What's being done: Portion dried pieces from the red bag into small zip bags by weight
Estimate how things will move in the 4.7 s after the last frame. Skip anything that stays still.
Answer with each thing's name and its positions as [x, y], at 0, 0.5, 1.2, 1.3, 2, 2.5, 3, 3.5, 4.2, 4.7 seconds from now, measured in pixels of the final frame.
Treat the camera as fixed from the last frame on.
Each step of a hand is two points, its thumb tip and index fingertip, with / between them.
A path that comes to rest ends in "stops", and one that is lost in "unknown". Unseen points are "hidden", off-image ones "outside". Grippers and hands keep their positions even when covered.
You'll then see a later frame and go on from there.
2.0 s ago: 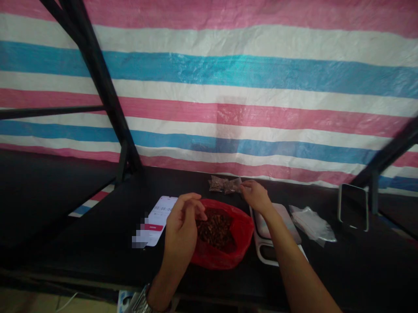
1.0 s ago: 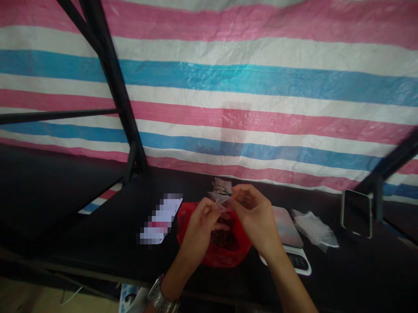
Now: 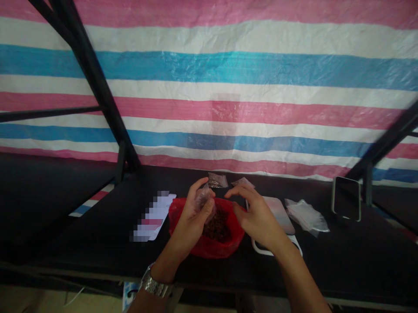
small clear zip bag: [205, 203] [212, 204] [212, 195] [224, 186] [295, 211] hidden hidden hidden hidden hidden
small clear zip bag: [244, 183] [244, 183] [244, 183] [244, 183] [244, 183] [239, 184] [218, 182] [204, 202] [211, 205] [210, 213]
left hand: [215, 195]/[206, 179] [214, 191]/[215, 183] [198, 189]/[202, 180] [193, 187]/[198, 180] [195, 190]/[193, 185] [198, 197]/[204, 197] [214, 197]/[207, 188] [209, 203]/[206, 191] [214, 205]/[207, 203] [220, 205]/[215, 221]
right hand: [236, 203]/[224, 199] [223, 209]/[214, 209] [221, 203]/[211, 202] [233, 192]/[230, 185] [303, 216]/[294, 208] [245, 184]/[244, 181] [225, 183]/[234, 182] [220, 201]/[221, 188] [214, 210]/[221, 190] [213, 215]/[219, 196]

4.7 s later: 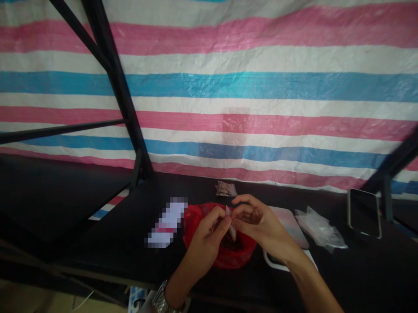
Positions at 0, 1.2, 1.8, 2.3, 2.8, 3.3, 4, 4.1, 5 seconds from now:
small clear zip bag: [230, 222] [216, 210] [229, 209] [252, 194] hidden hidden hidden hidden hidden
small clear zip bag: [226, 189] [226, 189] [226, 189] [226, 189] [226, 189] [226, 189] [221, 192] [227, 189] [237, 214]
left hand: [235, 214]/[229, 230] [221, 207]/[215, 196] [226, 211]/[225, 194] [206, 196]/[212, 202] [196, 194]/[201, 204] [190, 194]/[198, 204] [195, 203]/[207, 214] [200, 204]/[210, 211] [235, 212]/[235, 216]
right hand: [228, 224]/[232, 205] [251, 211]/[239, 207] [229, 215]/[222, 202] [248, 197]/[251, 190] unknown

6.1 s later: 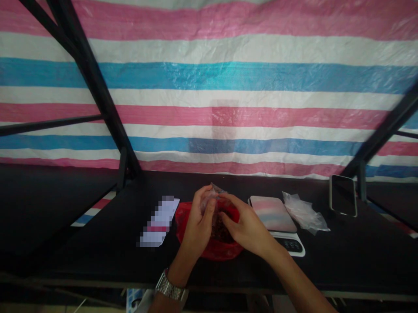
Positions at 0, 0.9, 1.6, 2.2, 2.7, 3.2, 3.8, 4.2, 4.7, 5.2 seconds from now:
small clear zip bag: [210, 203] [219, 203] [219, 202] [279, 185] [302, 207] hidden hidden hidden hidden hidden
small clear zip bag: [219, 190] [219, 190] [219, 190] [219, 190] [219, 190] [219, 190] [223, 188] [213, 198] [219, 202] [222, 204]
left hand: [213, 196]/[211, 188] [209, 199]/[213, 189] [216, 198]/[219, 191] [203, 192]/[198, 187] [203, 195]/[196, 189] [197, 197]/[197, 195] [207, 207]/[212, 208] [220, 199]/[218, 199] [223, 200]/[224, 207] [221, 204]/[219, 213]
right hand: [222, 211]/[215, 196] [223, 208]/[219, 208] [224, 204]/[224, 193] [284, 191]/[285, 185] [305, 204]/[311, 192] [277, 191]/[272, 186] [225, 189]/[223, 193] [219, 196]/[215, 200] [223, 203]/[219, 209] [229, 196]/[226, 199]

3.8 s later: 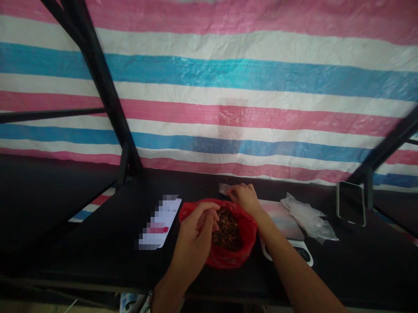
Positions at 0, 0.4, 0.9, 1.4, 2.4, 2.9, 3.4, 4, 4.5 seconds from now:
small clear zip bag: [227, 190] [225, 202] [250, 207] [247, 209] [240, 214] [241, 214] [247, 219] [232, 210] [231, 209]
left hand: [214, 210]/[219, 210] [227, 201]/[225, 201] [231, 202]/[231, 210] [228, 207]/[225, 216] [226, 209]/[221, 196] [224, 211]/[221, 196] [221, 209]/[223, 197] [210, 203]/[213, 194] [215, 206]/[215, 193]
right hand: [229, 191]/[227, 195] [226, 198]/[221, 202] [230, 205]/[226, 212] [236, 199]/[233, 201] [248, 207]/[243, 205] [250, 198]/[246, 193] [232, 211]/[227, 202] [230, 209]/[225, 196] [231, 205]/[227, 194]

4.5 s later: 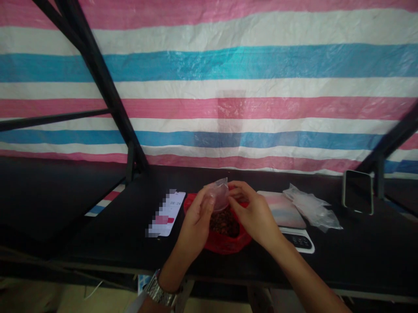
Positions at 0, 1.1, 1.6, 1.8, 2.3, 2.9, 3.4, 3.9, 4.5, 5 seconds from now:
red plastic bag of dried pieces: [222, 228] [228, 218] [235, 218] [235, 218] [235, 215] [229, 213] [231, 219] [225, 216] [222, 220] [223, 224]
small clear zip bag: [219, 194] [211, 187] [236, 186] [297, 183] [296, 195] hidden hidden hidden hidden hidden
left hand: [214, 197]/[215, 185] [205, 196]/[204, 189] [230, 199]/[223, 186] [218, 195]/[213, 186] [211, 199]/[205, 188] [203, 196]/[200, 184] [214, 222]/[224, 215] [203, 221]/[222, 201] [198, 222]/[206, 201] [203, 229]/[208, 204]
right hand: [230, 196]/[226, 186] [259, 204]/[239, 194] [246, 192]/[248, 180] [302, 186]/[305, 179] [299, 200]/[294, 193] [303, 190]/[303, 183] [238, 229]/[239, 220] [233, 232]/[238, 235] [245, 209]/[242, 217] [250, 225]/[238, 209]

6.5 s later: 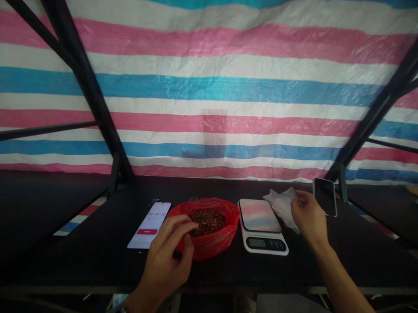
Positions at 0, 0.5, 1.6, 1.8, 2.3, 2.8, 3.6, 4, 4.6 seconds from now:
small clear zip bag: [287, 200] [228, 193] [228, 213] [223, 220] [194, 226] [177, 225] [184, 227] [186, 215] [206, 214]
small clear plastic cup: [193, 200] [193, 200] [193, 200] [193, 200] [193, 200] [210, 201] [212, 224] [209, 212] [213, 207]
left hand: [185, 235]/[198, 229] [219, 208]/[225, 202] [224, 219]/[232, 200] [225, 227]/[228, 211] [193, 228]/[199, 204] [184, 214]/[190, 206] [189, 213]/[197, 210] [187, 207]/[191, 196] [211, 219]/[213, 199]
right hand: [290, 199]/[290, 192] [228, 189]/[234, 183] [231, 214]/[224, 195] [229, 209]/[220, 195] [195, 204]/[184, 198] [206, 204]/[202, 194] [213, 225]/[200, 222] [208, 217]/[206, 208] [217, 212]/[206, 199]

